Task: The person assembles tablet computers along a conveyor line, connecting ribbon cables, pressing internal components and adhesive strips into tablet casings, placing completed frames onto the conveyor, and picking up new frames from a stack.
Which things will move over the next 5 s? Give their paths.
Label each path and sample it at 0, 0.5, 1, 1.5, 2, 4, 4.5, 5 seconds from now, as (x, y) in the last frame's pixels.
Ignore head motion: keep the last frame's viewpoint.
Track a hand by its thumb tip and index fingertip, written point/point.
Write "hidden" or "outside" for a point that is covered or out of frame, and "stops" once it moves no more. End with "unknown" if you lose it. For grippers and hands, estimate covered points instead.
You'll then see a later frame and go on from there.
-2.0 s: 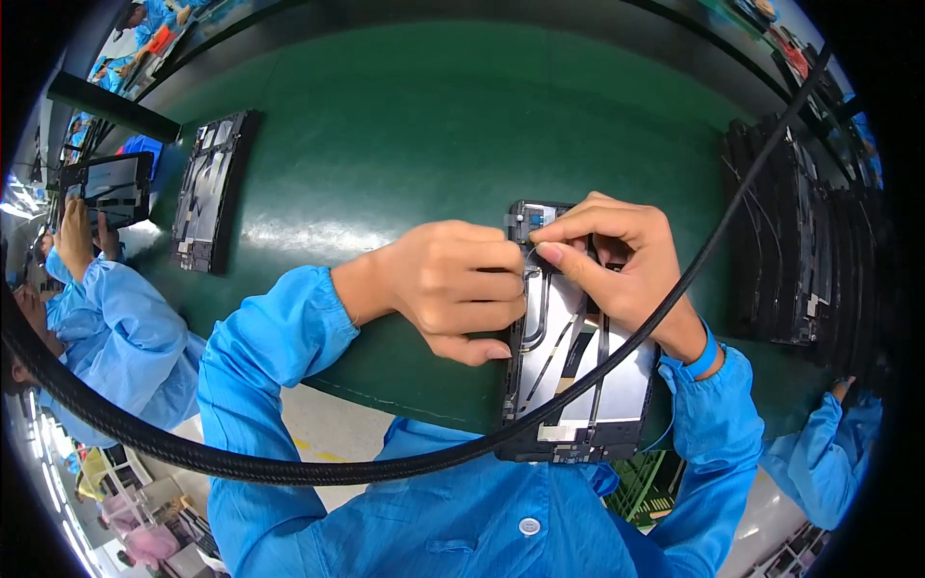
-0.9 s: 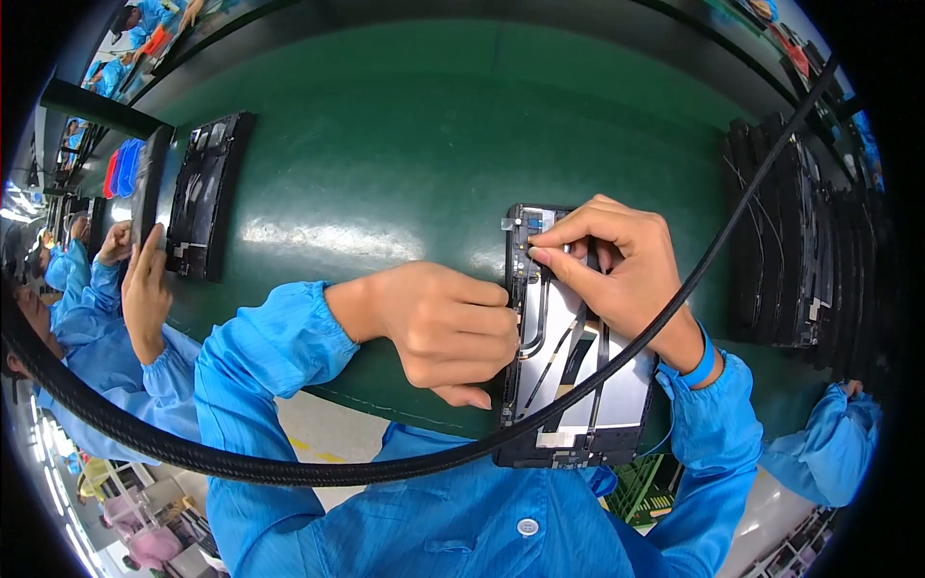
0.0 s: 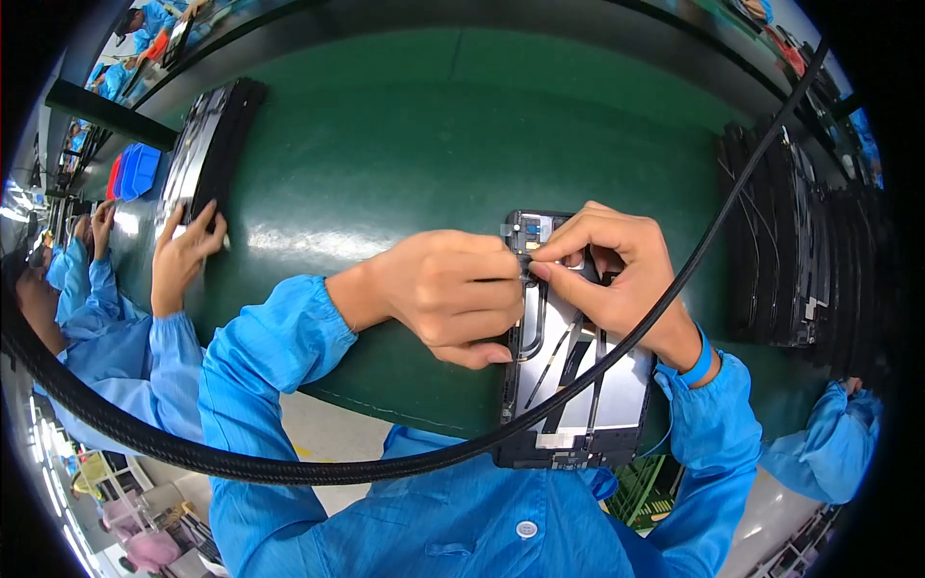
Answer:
open tablet frame with ribbon cables: (577, 342) (577, 342) (577, 342) (571, 352) (590, 251) (134, 238) stops
open tablet frame with ribbon cables: (793, 238) (793, 238) (793, 238) (793, 238) (793, 238) (798, 229) (728, 293) (574, 346)
left hand: (502, 347)/(506, 302) (507, 330)/(516, 288) (515, 314)/(523, 290) (506, 341)/(524, 315) (535, 371)/(583, 369) (285, 100)/(324, 90) (322, 53)/(384, 69) (262, 104)/(262, 106)
right hand: (544, 267)/(542, 253) (555, 276)/(548, 255) (558, 277)/(552, 251) (591, 250)/(563, 221) (770, 314)/(799, 292) (806, 325)/(827, 273) (695, 419)/(707, 391) (519, 434)/(524, 389)

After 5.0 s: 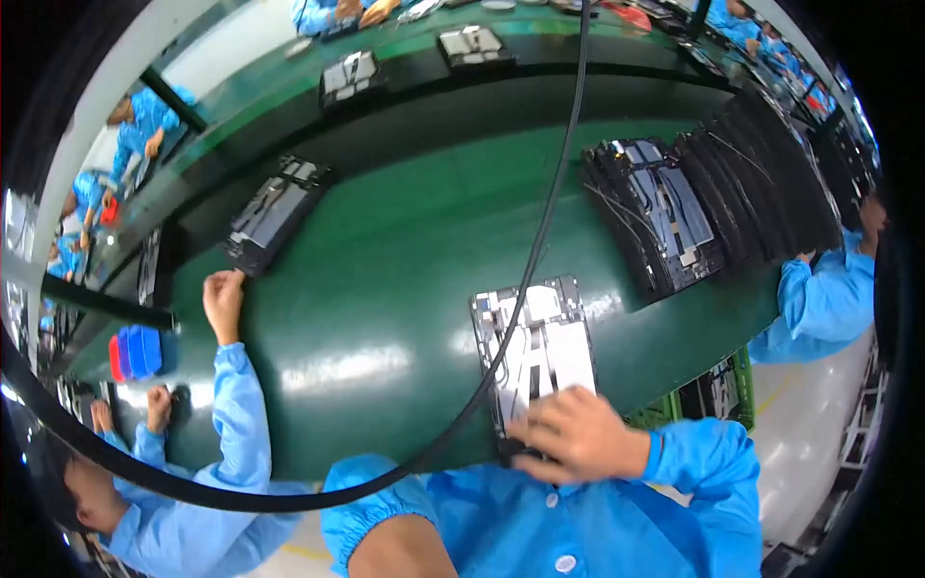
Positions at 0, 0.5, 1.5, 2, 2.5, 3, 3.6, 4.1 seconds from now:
left hand: (233, 266)/(233, 268) (430, 509)/(414, 502) (472, 367)/(489, 349) (470, 366)/(487, 344) (475, 360)/(490, 342) (479, 363)/(486, 345) (474, 362)/(486, 339) (479, 370)/(498, 347)
right hand: (531, 444)/(516, 412) (534, 294)/(519, 282) (534, 301)/(539, 296) (538, 315)/(544, 309) (546, 323)/(553, 316) (550, 337)/(550, 330) stops

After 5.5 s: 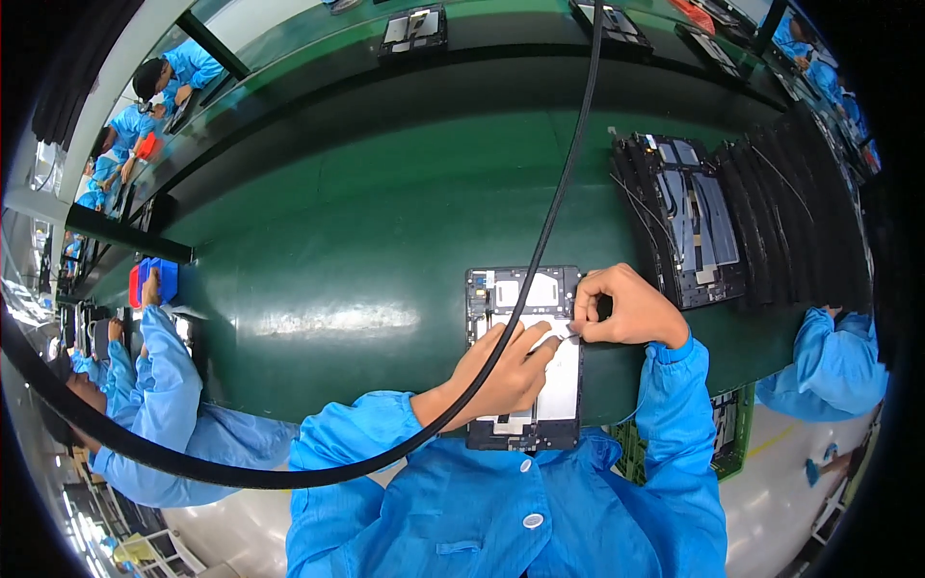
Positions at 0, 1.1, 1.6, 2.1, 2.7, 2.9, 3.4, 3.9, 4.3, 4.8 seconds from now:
left hand: (534, 365)/(553, 341) (535, 369)/(561, 342) (541, 368)/(559, 344) (542, 360)/(559, 333) (540, 363)/(563, 331) (540, 364)/(563, 334) (541, 364)/(560, 335) (546, 360)/(552, 341) (546, 362)/(551, 344) (518, 345)/(534, 327)
right hand: (580, 330)/(584, 322) (585, 327)/(590, 319) (581, 324)/(584, 316) (575, 307)/(580, 303) (557, 302)/(563, 291) (556, 300)/(560, 289) (552, 302)/(556, 290) (571, 311)/(555, 240) (578, 320)/(555, 259) (577, 319)/(563, 261)

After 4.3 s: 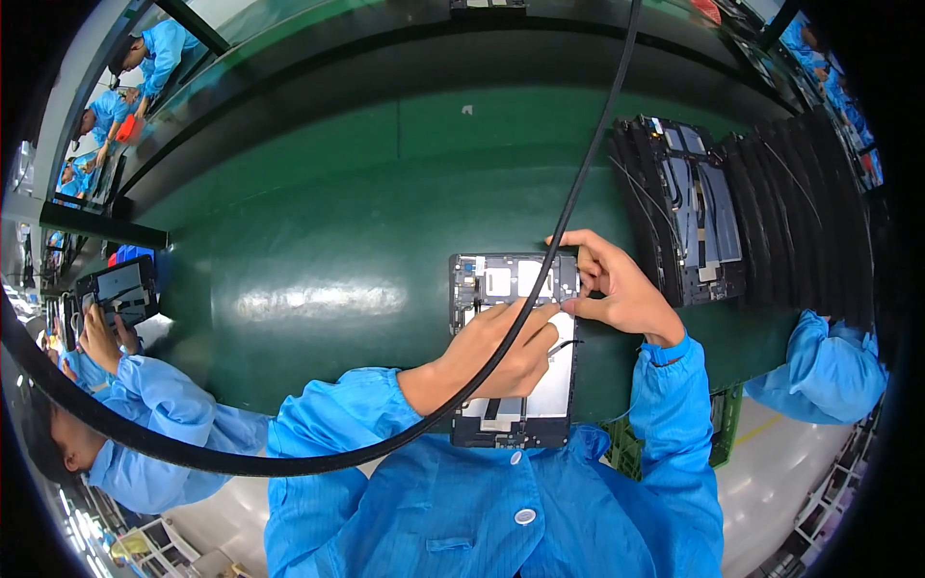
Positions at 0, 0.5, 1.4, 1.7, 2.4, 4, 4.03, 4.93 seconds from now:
left hand: (535, 354)/(541, 335) (506, 336)/(524, 318) (443, 384)/(468, 375) (449, 390)/(469, 379) (452, 398)/(473, 388) (444, 366)/(468, 356) stops
right hand: (570, 311)/(548, 245) (568, 310)/(555, 247) (493, 355)/(490, 346) (503, 358)/(494, 350) (506, 360)/(492, 351) (491, 340)/(488, 337) (491, 340)/(488, 336) (481, 303)/(482, 299)

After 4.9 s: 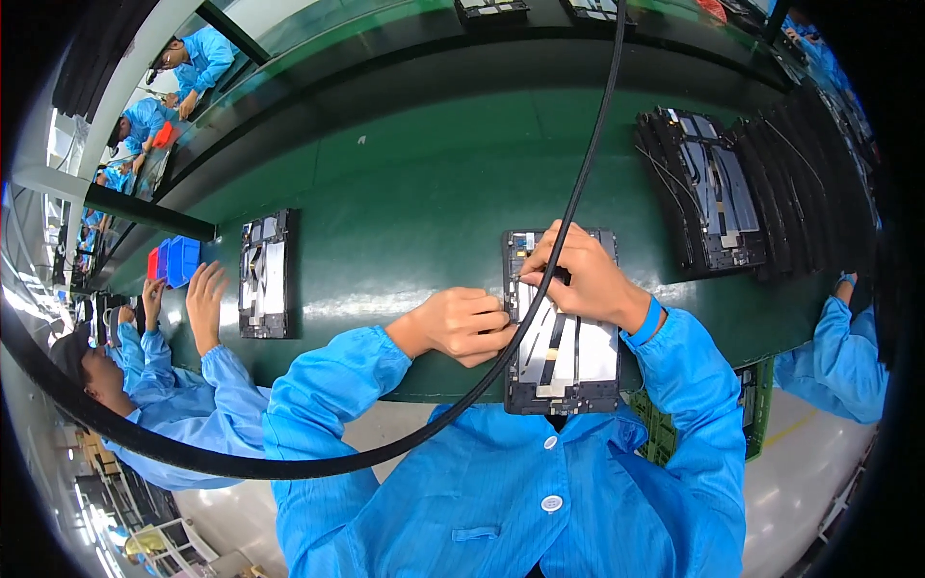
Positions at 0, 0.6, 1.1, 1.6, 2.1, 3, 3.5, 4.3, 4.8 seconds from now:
left hand: (492, 341)/(513, 330) (496, 322)/(511, 311) (500, 312)/(513, 302) (494, 298)/(516, 282) (495, 302)/(517, 289) (498, 344)/(515, 328) (496, 317)/(513, 304) (495, 299)/(517, 283) (493, 300)/(519, 282)
right hand: (530, 279)/(531, 276) (527, 280)/(524, 270) (522, 275)/(518, 267) (529, 270)/(521, 252) (533, 270)/(525, 250) (528, 271)/(528, 258) (528, 272)/(523, 254) stops

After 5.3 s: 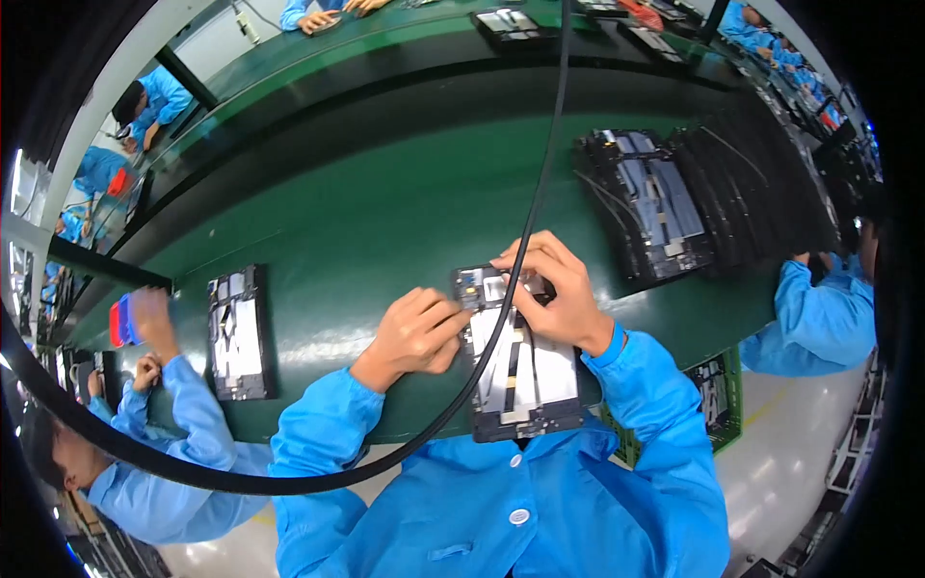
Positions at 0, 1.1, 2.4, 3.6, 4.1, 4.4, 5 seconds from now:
open tablet frame with ribbon cables: (517, 351) (397, 142) (353, 191) stops
open tablet frame with ribbon cables: (650, 202) (662, 192) (511, 335) (517, 339) stops
left hand: (457, 340)/(467, 318) (417, 210)/(417, 176) (452, 314)/(467, 244) (458, 319)/(479, 241) (454, 313)/(466, 246) (452, 328)/(458, 319) (468, 335)/(466, 312)
right hand: (512, 283)/(497, 264) (692, 274)/(688, 224) (488, 271)/(492, 260) (515, 305)/(515, 292) (519, 308)/(520, 296) stops

